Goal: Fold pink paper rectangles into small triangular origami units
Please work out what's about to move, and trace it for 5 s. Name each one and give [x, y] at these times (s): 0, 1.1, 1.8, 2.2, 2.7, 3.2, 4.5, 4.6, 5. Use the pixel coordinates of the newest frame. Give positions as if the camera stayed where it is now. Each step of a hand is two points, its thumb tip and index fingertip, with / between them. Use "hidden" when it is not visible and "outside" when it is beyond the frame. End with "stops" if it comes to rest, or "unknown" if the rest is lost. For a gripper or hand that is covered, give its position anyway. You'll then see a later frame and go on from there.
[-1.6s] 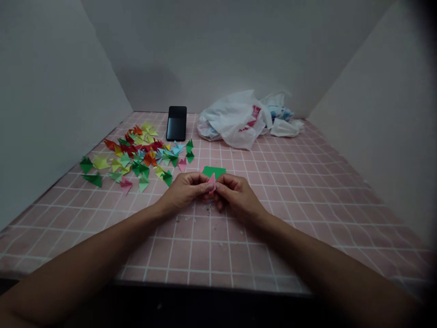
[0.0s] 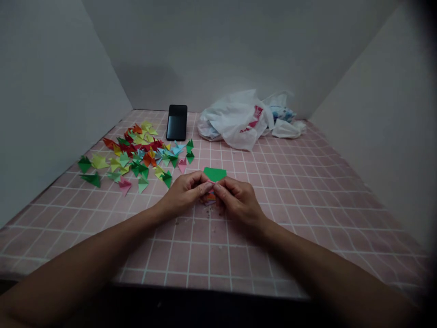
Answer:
left hand: [214, 185]/[209, 191] [216, 187]/[205, 200] [216, 186]/[207, 199] [215, 183]/[210, 196] [217, 186]/[212, 195] [212, 182]/[208, 187] stops
right hand: [214, 186]/[217, 200] [212, 186]/[222, 201] [219, 173]/[224, 192] [212, 182]/[217, 189] [214, 181]/[219, 194] [210, 186]/[216, 195] [209, 187]/[215, 195] [210, 186]/[216, 195] [205, 188]/[213, 198]

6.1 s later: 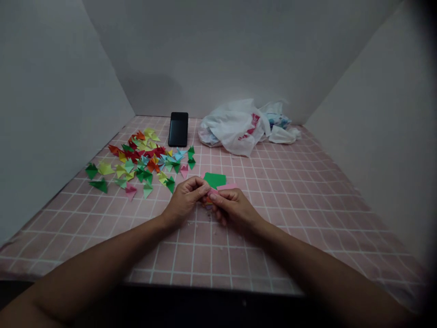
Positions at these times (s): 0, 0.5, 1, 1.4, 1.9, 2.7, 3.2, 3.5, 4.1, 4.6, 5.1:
small pink folded origami paper: [212, 193] [211, 195] [210, 194] [208, 197] [213, 205] [212, 193] [213, 194] [215, 197] [211, 187] [212, 188] [213, 190]
left hand: [211, 186]/[207, 191] [213, 187]/[209, 195] [215, 187]/[210, 195] [213, 188]/[207, 198] [220, 201]/[211, 205] [214, 189]/[206, 197] [220, 195]/[207, 199] [218, 197]/[210, 200] [214, 186]/[206, 192] [215, 190]/[210, 190] [216, 189]/[212, 192]
right hand: [208, 193]/[210, 207] [209, 194]/[212, 205] [210, 194]/[212, 207] [209, 197]/[213, 206] [211, 192]/[218, 203] [216, 186]/[219, 200] [217, 187]/[222, 203] [215, 190]/[224, 205] [212, 192]/[216, 194] stops

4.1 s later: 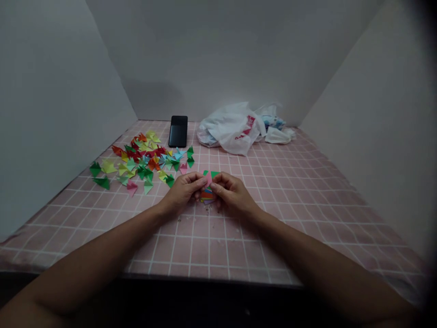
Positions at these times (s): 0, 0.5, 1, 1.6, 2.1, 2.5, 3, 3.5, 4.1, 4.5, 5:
small pink folded origami paper: [208, 180] [209, 181] [210, 183] [210, 184] [211, 185] [213, 187] [212, 190] stops
left hand: [211, 179]/[204, 186] [212, 183]/[208, 184] [213, 182]/[209, 186] [213, 183]/[208, 189] [214, 184]/[209, 190] [216, 187]/[211, 188] [215, 186]/[210, 190] [215, 187]/[210, 192] [214, 186]/[207, 193] [214, 188]/[207, 195] [213, 184]/[207, 192]

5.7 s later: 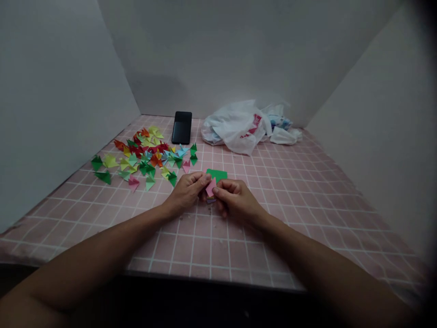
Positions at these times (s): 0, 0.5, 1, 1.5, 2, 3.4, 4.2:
small pink folded origami paper: [211, 187] [217, 195] [216, 189] [212, 183] stops
left hand: [215, 177]/[209, 190] [220, 192]/[213, 196] [219, 185]/[214, 190] [217, 186]/[213, 185] [216, 184]/[212, 182] stops
right hand: [211, 189]/[218, 199] [214, 183]/[220, 193] [216, 180]/[220, 194] [217, 183]/[219, 188] stops

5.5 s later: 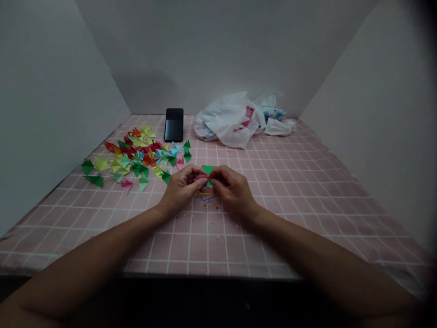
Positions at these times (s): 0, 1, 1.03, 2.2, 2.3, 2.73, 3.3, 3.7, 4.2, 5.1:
left hand: [210, 181]/[205, 177] [210, 181]/[205, 178] [210, 182]/[205, 178] [210, 182]/[204, 184] stops
right hand: [212, 180]/[210, 182] [213, 181]/[212, 183] [213, 181]/[212, 183] [206, 182]/[210, 191] [206, 183]/[210, 193] [209, 175]/[211, 188] [208, 179]/[213, 190] [208, 179]/[215, 189] stops

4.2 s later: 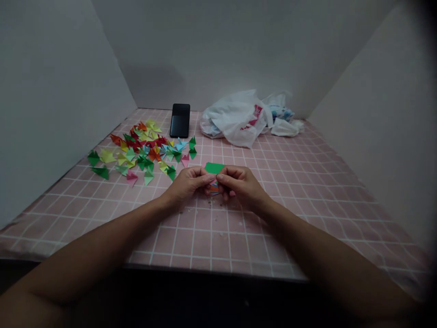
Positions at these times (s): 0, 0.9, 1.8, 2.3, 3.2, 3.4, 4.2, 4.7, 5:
small pink folded origami paper: [213, 179] [213, 176] [209, 186] [213, 175] [215, 172] [215, 172] [212, 180] [206, 188] [209, 189]
right hand: [214, 175]/[220, 185] [215, 172]/[220, 183] [210, 188]/[216, 192] [214, 177]/[218, 184] [217, 172]/[218, 176] [216, 175]/[219, 172] [212, 179]/[219, 185] [207, 186]/[214, 197] [208, 185]/[212, 194]

